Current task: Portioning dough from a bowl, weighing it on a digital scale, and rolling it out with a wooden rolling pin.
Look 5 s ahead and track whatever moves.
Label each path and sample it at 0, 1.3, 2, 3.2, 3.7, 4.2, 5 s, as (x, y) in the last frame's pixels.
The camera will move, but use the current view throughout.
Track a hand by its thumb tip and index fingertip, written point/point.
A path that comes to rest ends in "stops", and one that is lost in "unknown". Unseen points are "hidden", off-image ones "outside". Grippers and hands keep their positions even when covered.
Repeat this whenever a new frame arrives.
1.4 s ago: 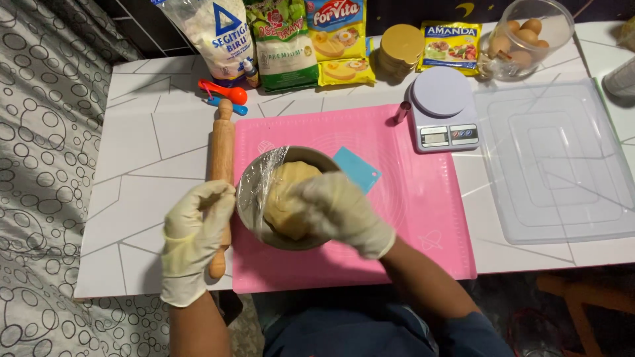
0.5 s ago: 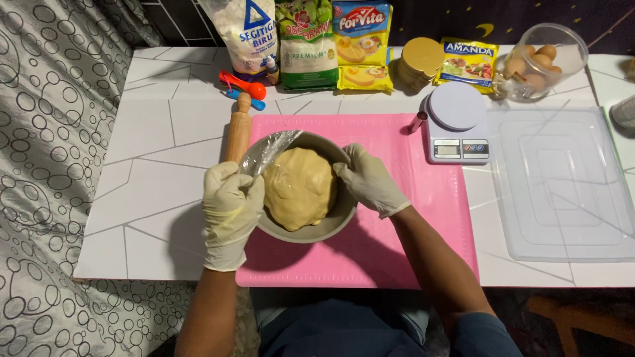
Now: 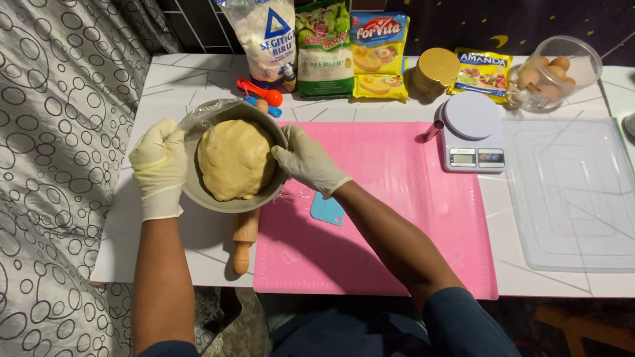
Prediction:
gray mixing bowl: (232, 156) (190, 131) (270, 162) (320, 188) (317, 189) (313, 191) (261, 134)
clear plastic wrap: (201, 115) (144, 76) (244, 116) (310, 142) (311, 146) (307, 151) (231, 92)
large dough ball: (235, 160) (199, 133) (270, 164) (312, 187) (310, 191) (312, 201) (364, 166)
blue dough scraper: (328, 207) (336, 189) (378, 170) (389, 172) stops
left hand: (180, 130)/(166, 122) (112, 108)/(114, 111) (211, 132)/(213, 128) (276, 157)/(276, 154) (272, 161)/(277, 140) (277, 166)/(276, 157) (195, 115)/(189, 111)
right hand: (276, 151)/(279, 144) (346, 200)/(332, 181) (380, 158)/(379, 148) (310, 195)/(313, 153) (310, 216)/(307, 171) (312, 224)/(309, 191) (362, 182)/(372, 147)

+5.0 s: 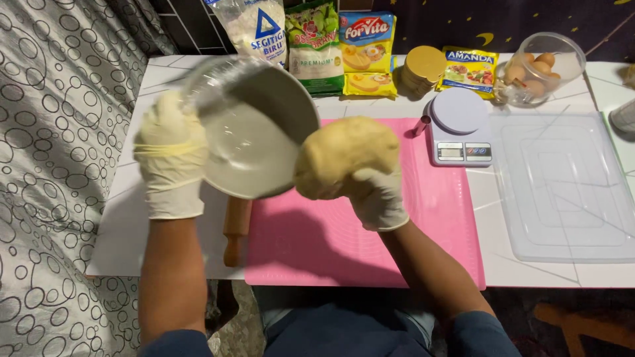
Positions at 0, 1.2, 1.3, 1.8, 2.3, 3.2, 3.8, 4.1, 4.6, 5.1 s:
gray mixing bowl: (250, 129) (186, 119) stops
clear plastic wrap: (220, 87) (146, 127) (145, 126) (151, 131) stops
large dough ball: (347, 156) (300, 133) (299, 138) (298, 145) (304, 144) stops
blue dough scraper: (372, 161) (372, 161) (372, 161) (372, 161) (372, 161) (366, 158) (379, 163) (389, 163) (331, 180) (327, 179)
left hand: (185, 110)/(179, 106) (165, 143)/(139, 146) (173, 141)/(144, 148) (199, 151)/(177, 144) (306, 172)/(308, 154) (306, 172)/(307, 144) (310, 174)/(306, 145) (324, 174)/(317, 144) (316, 191)/(318, 185) (310, 189)/(311, 182)
right hand: (346, 172)/(355, 138) (280, 136)/(285, 132) (278, 146)/(283, 142) (307, 145)/(308, 125) (360, 152)/(368, 146) (375, 173)/(372, 149) (397, 175)/(387, 167) (402, 184)/(391, 178) (417, 189)/(414, 176) (445, 157)/(466, 150)

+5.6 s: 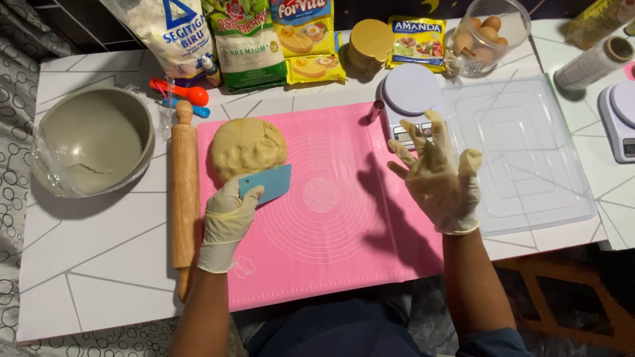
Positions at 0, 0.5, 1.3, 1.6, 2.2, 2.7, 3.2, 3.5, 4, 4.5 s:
left hand: (258, 189)/(249, 179) (273, 188)/(253, 166) (365, 215)/(368, 209) (408, 241)/(406, 238) (430, 237)/(428, 236) (374, 158)/(365, 159) (382, 177)/(380, 179) (357, 176)/(358, 170) (342, 145)/(348, 137) (345, 166)/(334, 135)
right hand: (474, 153)/(434, 117) (383, 153)/(376, 111) (432, 119)/(433, 66) (387, 90)/(403, 61) (462, 166)/(385, 132) (474, 200)/(381, 122) (465, 201)/(388, 122) (438, 220)/(375, 137) (438, 208)/(391, 124) (472, 222)/(386, 120)

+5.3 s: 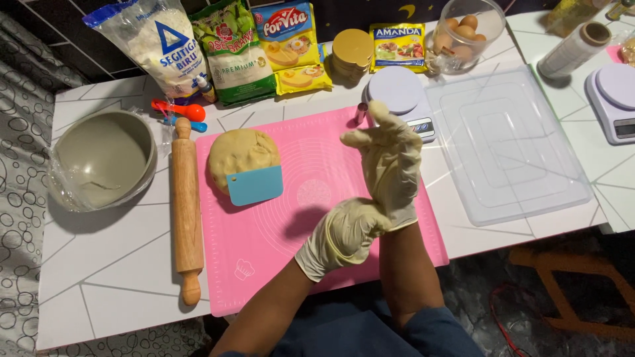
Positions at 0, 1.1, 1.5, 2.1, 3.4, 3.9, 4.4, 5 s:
blue dough scraper: (255, 185) (255, 185) (255, 185) (261, 183) (284, 188) (270, 160) (255, 167) (268, 167)
left hand: (386, 225)/(384, 224) (423, 243)/(424, 235) (277, 185)/(253, 151) (261, 186)/(235, 164) (259, 190)/(256, 178) (255, 198)/(244, 146) (249, 194)/(240, 146) (247, 195)/(241, 147)
right hand: (409, 148)/(385, 109) (432, 141)/(416, 137) (427, 147)/(428, 136) (399, 148)/(414, 126) (305, 195)/(292, 185) (293, 164)/(279, 158) (271, 160)/(275, 163) (286, 165)/(286, 163)

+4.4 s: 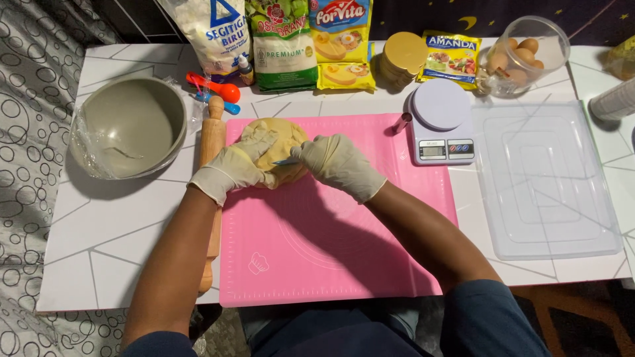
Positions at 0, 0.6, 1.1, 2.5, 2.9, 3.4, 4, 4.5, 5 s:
blue dough scraper: (288, 162) (298, 162) (288, 169) (297, 169) (261, 185) (271, 199) (284, 214) (295, 178) (273, 182)
left hand: (273, 186)/(271, 135) (270, 187)/(271, 136) (267, 182)/(270, 137) (271, 169)/(272, 139) (270, 173)/(274, 137) (271, 179)/(274, 148) (270, 175)/(270, 135) (271, 174)/(271, 136) (274, 171)/(272, 135)
right hand: (306, 158)/(309, 161) (317, 163)/(317, 162) (315, 169)/(306, 167) (320, 180)/(323, 172) (276, 172)/(282, 174) (271, 182)/(276, 182) (296, 203)/(293, 200) (314, 180)/(312, 179) (280, 183)/(290, 187)

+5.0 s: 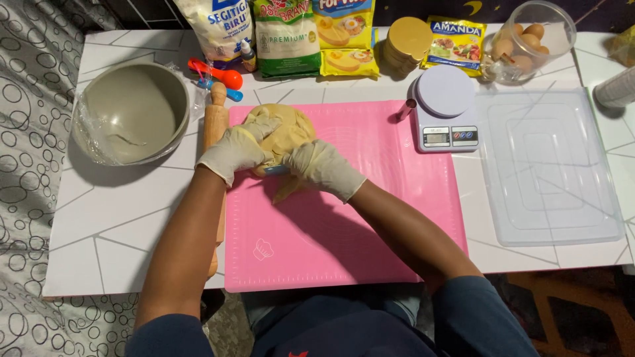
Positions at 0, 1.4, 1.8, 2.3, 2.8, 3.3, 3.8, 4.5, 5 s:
blue dough scraper: (277, 170) (289, 134) (302, 136) (302, 136) (302, 136) (296, 133) (291, 139) (297, 159) (302, 166)
small dough piece: (288, 189) (288, 189) (299, 200) (443, 105) (449, 89) stops
left hand: (278, 159)/(275, 123) (257, 126)/(252, 107) (266, 167)/(262, 145) (269, 178)/(261, 146) (268, 176)/(263, 150) (270, 177)/(262, 151) (269, 172)/(263, 153) (270, 173)/(263, 157) (268, 171)/(259, 160)
right hand: (284, 170)/(294, 174) (298, 170)/(298, 147) (297, 197)/(302, 198) (440, 121)/(435, 112) (415, 112)/(413, 100) (315, 149)/(315, 123) (307, 138)/(314, 137) (315, 147)/(316, 149) (313, 160)/(318, 159)

